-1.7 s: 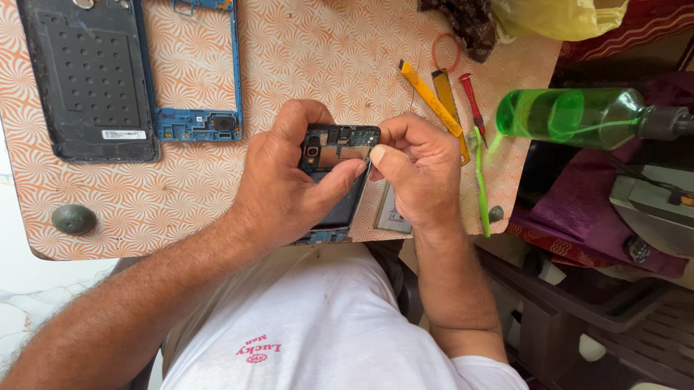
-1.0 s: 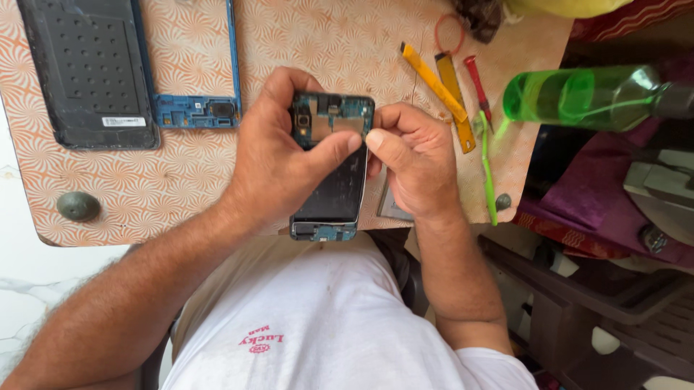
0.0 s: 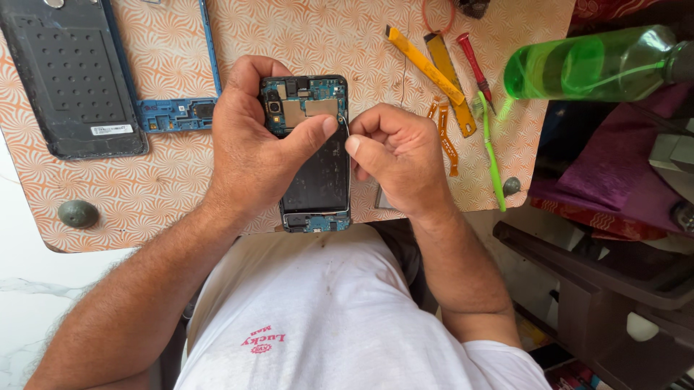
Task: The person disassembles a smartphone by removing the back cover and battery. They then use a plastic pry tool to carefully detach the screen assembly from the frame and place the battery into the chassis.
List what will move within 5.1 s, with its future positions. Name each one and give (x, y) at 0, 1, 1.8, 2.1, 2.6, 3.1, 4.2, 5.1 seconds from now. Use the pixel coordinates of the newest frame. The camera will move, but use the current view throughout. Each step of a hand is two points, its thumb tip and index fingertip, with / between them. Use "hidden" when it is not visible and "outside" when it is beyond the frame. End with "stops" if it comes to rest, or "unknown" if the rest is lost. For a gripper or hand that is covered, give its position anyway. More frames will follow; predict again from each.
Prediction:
opened smartphone chassis: (310, 156) (315, 142) (325, 108) (322, 103) (308, 111) (306, 114) stops
small blue charging port board: (325, 223) (331, 206) (336, 187) (326, 181) (319, 183) (317, 184) (315, 191) (315, 196)
left hand: (331, 121)/(291, 84) (318, 98)/(298, 77) (322, 138)/(316, 82) (310, 161)/(309, 90) (297, 180)/(278, 98) (299, 178)/(290, 98) (297, 186)/(295, 102) (294, 190)/(290, 103)
right hand: (352, 142)/(351, 142) (356, 164)/(350, 150) (364, 179)/(358, 140) (355, 175)/(353, 138) (338, 180)/(335, 153) (341, 195)/(335, 145) (335, 201)/(331, 161) (340, 179)/(334, 167)

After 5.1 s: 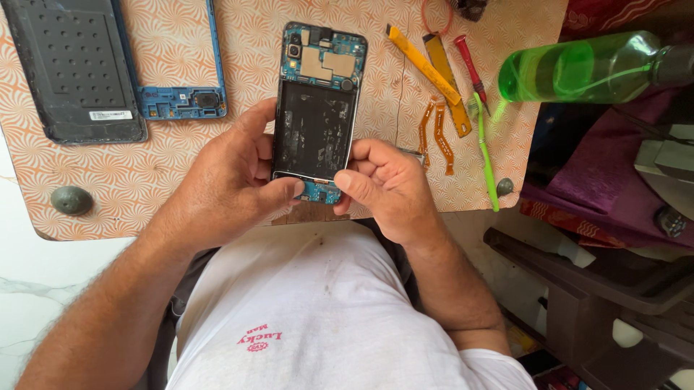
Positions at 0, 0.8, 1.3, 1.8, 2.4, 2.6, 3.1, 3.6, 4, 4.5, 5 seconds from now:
opened smartphone chassis: (316, 114) (316, 106) (309, 103) (308, 101) (308, 101) (308, 102) (314, 99) (314, 99) (314, 99) (314, 99) (303, 116)
small blue charging port board: (319, 193) (319, 179) (315, 177) (313, 177) (316, 176) (318, 177) (316, 180) (316, 180) (316, 180) (316, 180) (303, 186)
left hand: (298, 186)/(297, 99) (297, 180)/(301, 159) (300, 181)/(298, 164) (298, 183)/(299, 164) (301, 165)/(304, 125) (304, 187)/(289, 134) (312, 160)/(329, 118) (312, 161)/(330, 116) (309, 160)/(325, 111) (302, 162)/(325, 118) (286, 207)/(291, 139)
right hand: (344, 177)/(337, 165) (335, 169)/(346, 129) (330, 170)/(346, 120) (326, 174)/(342, 124) (338, 163)/(349, 123) (333, 165)/(342, 123) (332, 170)/(338, 118) (340, 157)/(345, 122) (355, 131)/(339, 105) (358, 142)/(337, 109) (343, 87)/(344, 51)

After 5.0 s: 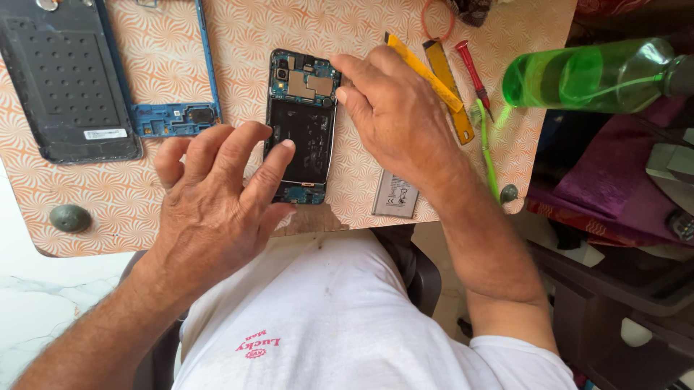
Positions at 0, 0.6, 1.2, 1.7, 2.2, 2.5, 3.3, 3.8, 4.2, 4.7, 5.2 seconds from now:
opened smartphone chassis: (300, 127) (311, 137) (299, 165) (270, 130) (269, 126) (270, 125) (273, 138) (271, 137) (263, 126) (262, 124) (259, 118)
small blue charging port board: (303, 195) (302, 208) (318, 244) (320, 196) (315, 192) (317, 191) (318, 218) (316, 213) (324, 191) (322, 191) (324, 182)
left hand: (286, 216)/(289, 149) (283, 223)/(272, 145) (294, 176)/(317, 153) (290, 170)/(296, 145) (289, 168)/(294, 144) (289, 168)/(293, 139) (270, 164)/(280, 117) (273, 161)/(280, 111) (274, 158)/(265, 109) (271, 158)/(264, 103) (276, 154)/(261, 107)
right hand: (339, 95)/(340, 60) (348, 97)/(356, 68) (339, 111)/(343, 75) (327, 157)/(340, 137) (329, 141)/(336, 139) (329, 136)/(338, 134) (358, 175)/(351, 155) (357, 185)/(354, 163) (313, 215)/(344, 166) (311, 210)/(341, 163) (317, 200)/(341, 157)

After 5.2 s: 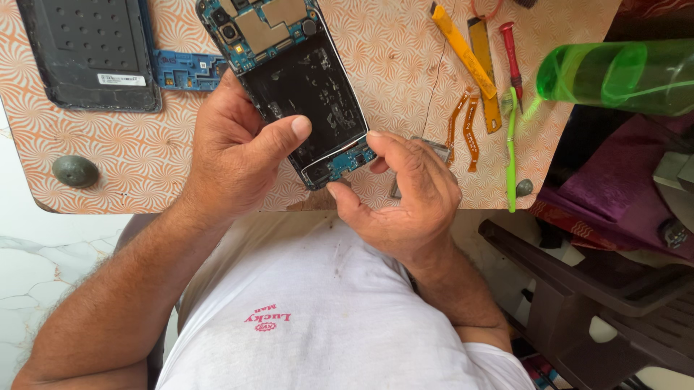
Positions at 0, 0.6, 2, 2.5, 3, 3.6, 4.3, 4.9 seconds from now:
opened smartphone chassis: (292, 81) (292, 83) (292, 84) (287, 87) (282, 68) (285, 80) (301, 102) (309, 117)
small blue charging port board: (350, 160) (346, 163) (345, 162) (345, 156) (356, 140) (381, 137) hidden hidden
left hand: (302, 125)/(290, 71) (301, 127)/(285, 68) (300, 128)/(285, 70) (300, 127)/(282, 67) (303, 128)/(282, 68) (297, 131)/(281, 57) (296, 139)/(292, 50) (295, 152)/(303, 59)
right hand: (338, 180)/(374, 135) (349, 175)/(365, 146) (353, 161)/(340, 160) (350, 167)/(358, 153) (330, 161)/(380, 108) (399, 128)/(394, 127) (373, 138)/(376, 113) (374, 86)/(361, 88)

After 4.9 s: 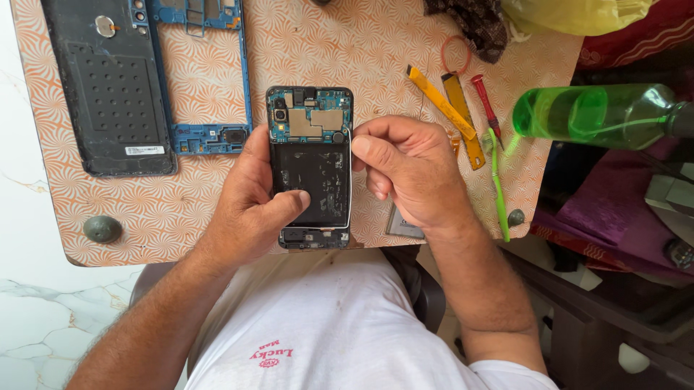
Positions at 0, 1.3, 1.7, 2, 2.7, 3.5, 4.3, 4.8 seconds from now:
opened smartphone chassis: (311, 168) (310, 166) (311, 164) (310, 159) (305, 159) (323, 158) (320, 147) (337, 144)
left hand: (300, 198)/(305, 122) (299, 198)/(303, 122) (301, 197)/(300, 120) (301, 192)/(294, 121) (292, 191)/(285, 113) (302, 218)/(288, 104) (305, 211)/(270, 102) (301, 217)/(300, 117)
right hand: (365, 141)/(354, 142) (360, 162)/(361, 157) (358, 161)/(354, 159) (355, 165)/(352, 163) (351, 200)/(347, 197) (367, 196)/(364, 198) (366, 201)/(360, 190) (367, 202)/(361, 191)

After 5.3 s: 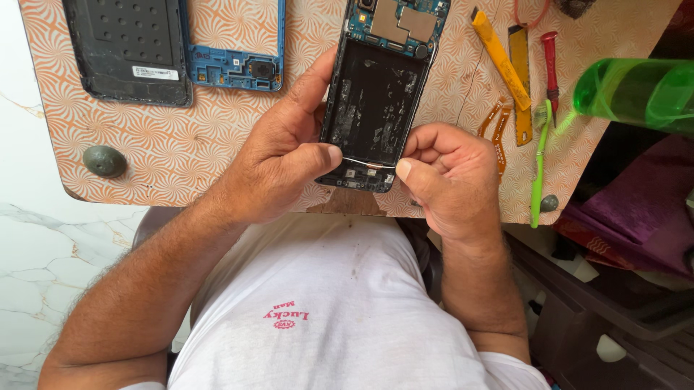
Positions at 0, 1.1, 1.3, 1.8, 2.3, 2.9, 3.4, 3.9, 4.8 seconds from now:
opened smartphone chassis: (383, 87) (378, 83) (380, 84) (388, 84) (386, 85) (379, 94) (380, 96) (380, 96) (391, 100)
left hand: (329, 161)/(346, 49) (338, 142)/(356, 64) (341, 144)/(356, 64) (339, 140)/(358, 75) (338, 140)/(358, 71) (325, 127)/(365, 75) (332, 143)/(367, 74) (334, 149)/(367, 76) (338, 143)/(373, 93)
right hand: (404, 164)/(400, 152) (404, 153)/(410, 140) (402, 167)/(389, 152) (366, 169)/(368, 154) (365, 160)/(371, 154) (393, 164)/(406, 154) (402, 178)/(417, 143) (394, 173)/(401, 160) (366, 174)/(370, 161)

